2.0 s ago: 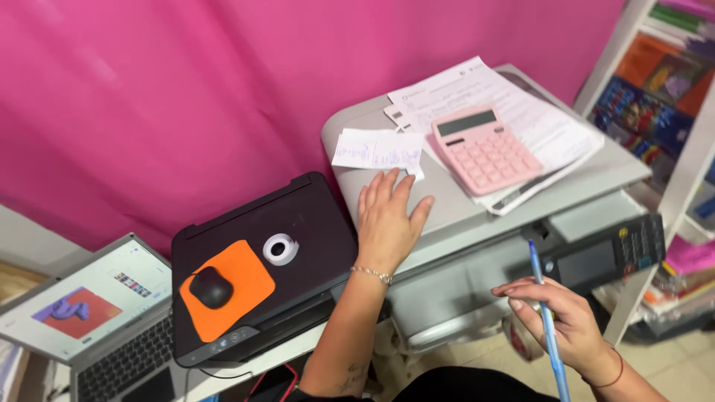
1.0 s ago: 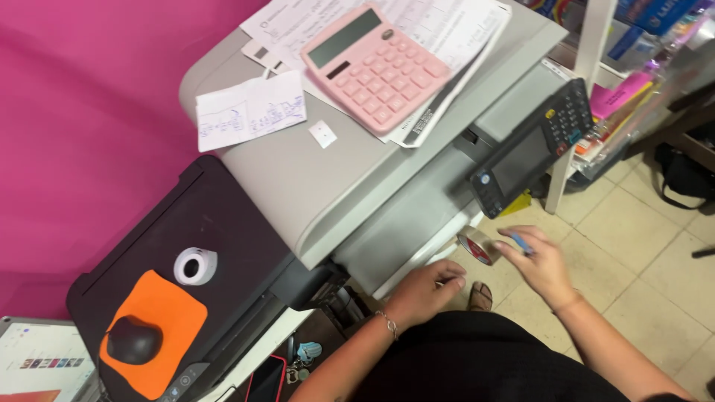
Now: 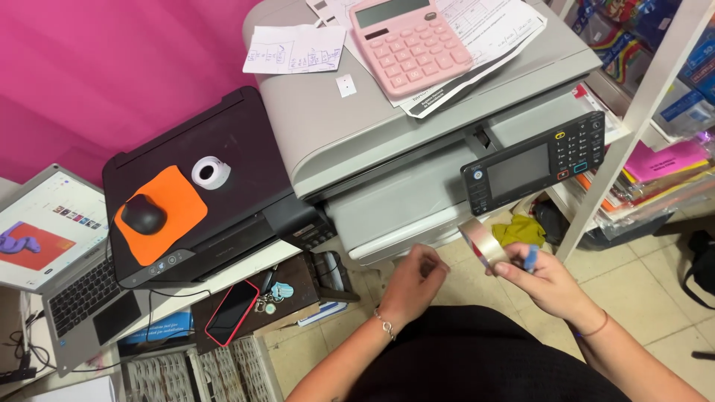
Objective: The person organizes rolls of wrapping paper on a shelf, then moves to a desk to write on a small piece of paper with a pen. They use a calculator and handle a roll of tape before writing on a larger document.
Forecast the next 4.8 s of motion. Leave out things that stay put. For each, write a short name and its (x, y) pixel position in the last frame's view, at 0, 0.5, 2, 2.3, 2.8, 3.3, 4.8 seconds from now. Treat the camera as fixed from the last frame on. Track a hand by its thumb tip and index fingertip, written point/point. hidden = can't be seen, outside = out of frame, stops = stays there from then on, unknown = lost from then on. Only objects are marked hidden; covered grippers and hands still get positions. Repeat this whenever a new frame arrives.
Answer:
blue ballpoint pen: (531, 259) (576, 263) (519, 257) (530, 263) (543, 260) (540, 246) outside
roll of clear tape: (484, 245) (519, 270) (461, 249) (464, 257) (465, 261) (471, 257) outside
left hand: (446, 269)/(440, 262) (447, 245)/(472, 256) (397, 250)/(383, 229) (391, 240)/(377, 223) (420, 247)/(405, 232) (408, 261)/(414, 248) outside
right hand: (491, 266)/(489, 263) (565, 258)/(540, 256) (487, 256)/(491, 259) (493, 258)/(496, 265) (503, 257)/(501, 258) (518, 247)/(508, 242) outside

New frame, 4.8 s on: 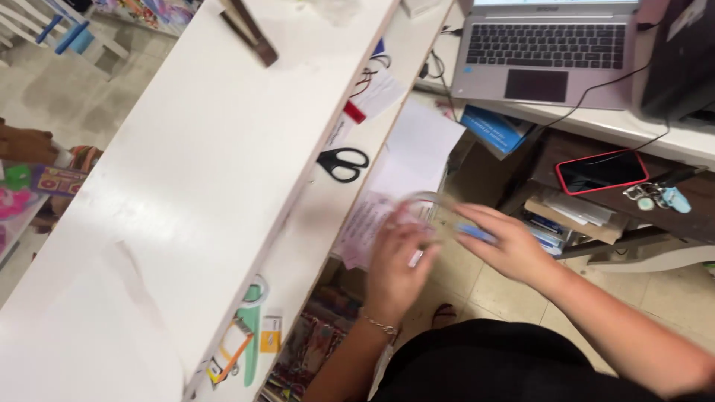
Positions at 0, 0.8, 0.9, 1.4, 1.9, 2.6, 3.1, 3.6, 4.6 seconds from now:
blue ballpoint pen: (475, 233) (474, 261) (537, 278) outside outside outside outside outside outside
roll of clear tape: (426, 218) (306, 182) (306, 182) (306, 182) hidden hidden hidden hidden hidden
left hand: (443, 247)/(433, 234) (398, 203)/(387, 187) (450, 213)/(443, 195) outside outside outside outside outside outside
right hand: (458, 236)/(455, 208) (457, 259)/(444, 255) (519, 262)/(496, 276) outside outside outside outside outside outside

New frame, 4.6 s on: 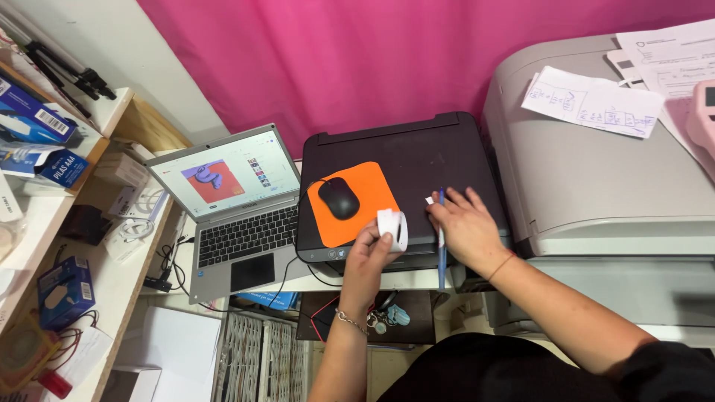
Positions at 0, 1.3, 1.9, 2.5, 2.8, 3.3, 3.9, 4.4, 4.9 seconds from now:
blue ballpoint pen: (441, 239) (494, 257) (459, 289) (465, 271) (453, 276) (450, 224) (443, 303) (490, 397) outside
white label roll: (392, 230) (409, 255) (426, 264) (429, 251) (413, 256) (395, 259) (390, 284) (430, 368) outside
small white label piece: (430, 201) (437, 205) (437, 205) (437, 205) (437, 205) (438, 205) (402, 292) (442, 376) outside
left hand: (389, 234)/(394, 235) (415, 266)/(406, 248) (421, 255)/(429, 250) (417, 277)/(426, 260) (413, 275)/(415, 267) (383, 264)/(393, 253) (381, 281)/(390, 278) (418, 349)/(426, 350) outside
right hand: (432, 218)/(431, 209) (448, 238)/(455, 229) (424, 279)/(418, 245) (426, 274)/(441, 227) (418, 272)/(426, 237) (440, 214)/(439, 200) (404, 285)/(411, 271) (450, 370)/(468, 364) outside

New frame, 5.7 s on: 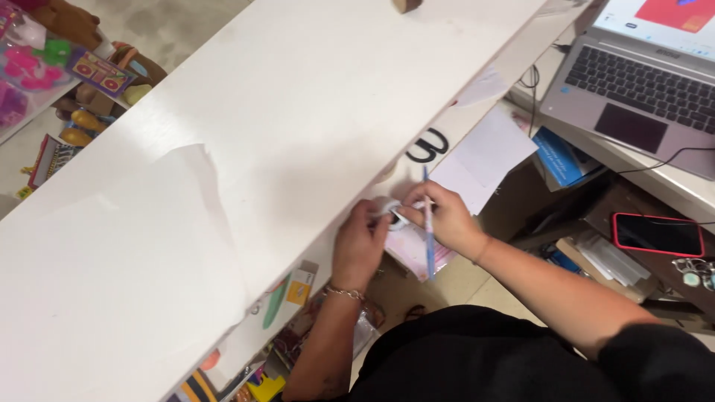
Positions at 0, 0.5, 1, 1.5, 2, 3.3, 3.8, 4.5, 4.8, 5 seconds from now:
blue ballpoint pen: (429, 223) (375, 214) (381, 216) (594, 316) outside hidden hidden hidden hidden outside
white label roll: (388, 212) (377, 209) (365, 205) (355, 202) hidden hidden hidden hidden hidden hidden
left hand: (390, 215)/(376, 206) (337, 208)/(321, 204) (344, 222)/(327, 214) (511, 274)/(497, 260) outside outside outside outside outside outside
right hand: (399, 210)/(405, 198) (351, 187)/(357, 176) (359, 186)/(365, 179) (553, 274)/(556, 270) outside unknown

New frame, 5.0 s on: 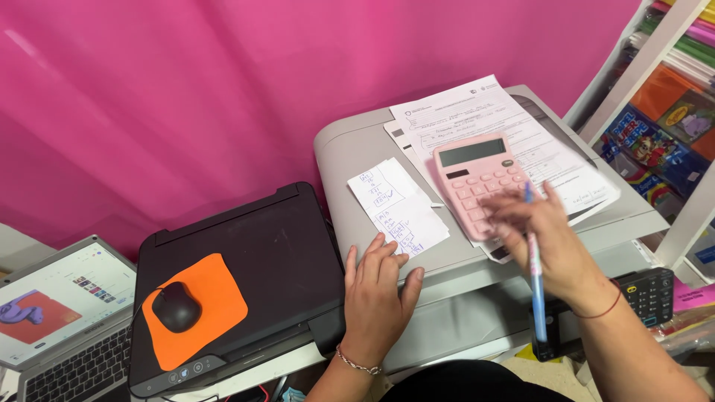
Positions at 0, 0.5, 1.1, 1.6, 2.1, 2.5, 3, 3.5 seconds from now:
blue ballpoint pen: (534, 261) (517, 219) (529, 247) (408, 400) (272, 342) (287, 325) (304, 301) (278, 362)
handwritten paper note: (398, 209) (398, 209) (395, 241) (265, 300) (210, 307) (215, 306) stops
pink calculator: (486, 185) (484, 186) (496, 192) (360, 329) (257, 291) (265, 282) stops
left hand: (419, 272)/(407, 263) (417, 269)/(405, 262) (383, 298)/(390, 289) (269, 357)/(267, 345) (214, 359)/(214, 353) (220, 359)/(218, 349) (220, 362)/(218, 349) (216, 362)/(215, 357)
right hand: (498, 232)/(495, 224) (469, 236)/(525, 151) (479, 273)/(525, 177) outside/(378, 330) (248, 353)/(261, 296) (257, 324)/(279, 279) (281, 293)/(298, 268) (263, 337)/(260, 331)

